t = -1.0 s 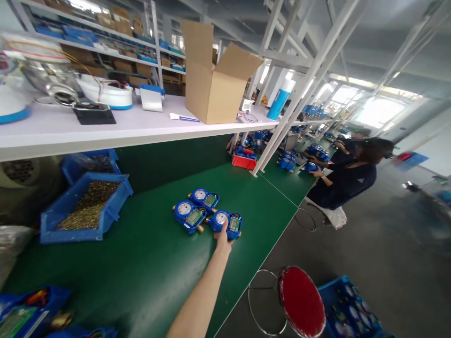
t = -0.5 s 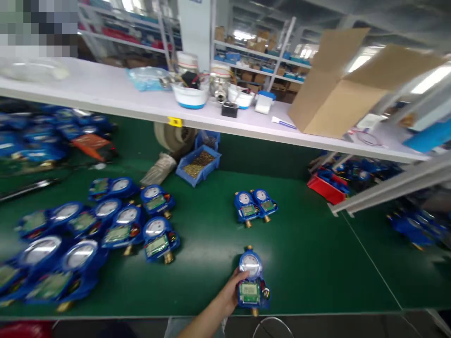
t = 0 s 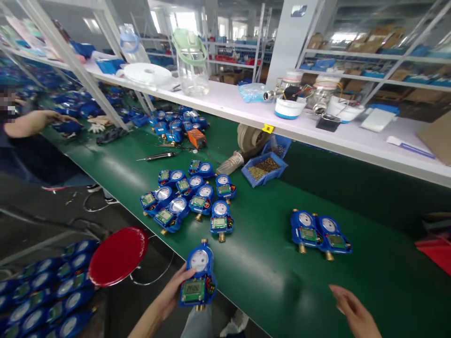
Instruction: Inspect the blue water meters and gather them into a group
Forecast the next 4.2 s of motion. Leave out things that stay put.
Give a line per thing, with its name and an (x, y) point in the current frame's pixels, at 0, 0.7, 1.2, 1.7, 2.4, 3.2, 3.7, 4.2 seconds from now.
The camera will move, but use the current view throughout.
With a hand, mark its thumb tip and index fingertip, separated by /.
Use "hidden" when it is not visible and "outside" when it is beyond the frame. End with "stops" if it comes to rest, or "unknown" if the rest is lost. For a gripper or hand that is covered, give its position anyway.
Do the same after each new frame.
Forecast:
blue water meter: (198, 276) (193, 235) (198, 234) stops
blue water meter: (306, 229) (306, 229) (306, 229) (289, 229) (267, 230) (276, 233) (118, 201) (71, 208)
left hand: (193, 267)/(196, 259) (191, 225)/(195, 224) (183, 226)/(182, 229) (217, 199)/(215, 191) (223, 186)/(223, 178) (206, 232)/(212, 234) (108, 195)/(134, 194) (76, 200)/(86, 204)
right hand: (338, 288)/(332, 286) (297, 232)/(302, 238) (306, 211)/(309, 211) unknown

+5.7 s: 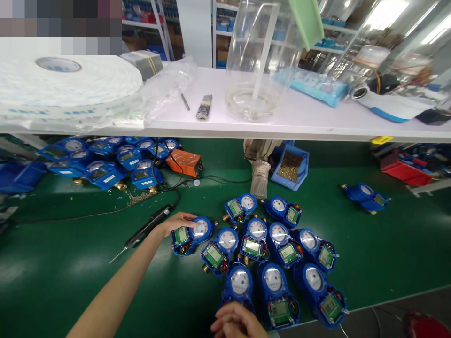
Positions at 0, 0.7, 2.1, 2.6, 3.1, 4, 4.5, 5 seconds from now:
blue water meter: (368, 196) (368, 196) (368, 196) (369, 199) (366, 204) outside outside (170, 295)
right hand: (224, 323)/(218, 315) (223, 310)/(219, 306) (433, 195)/(428, 192) (382, 193)/(373, 198) (378, 204)/(367, 203) outside unknown

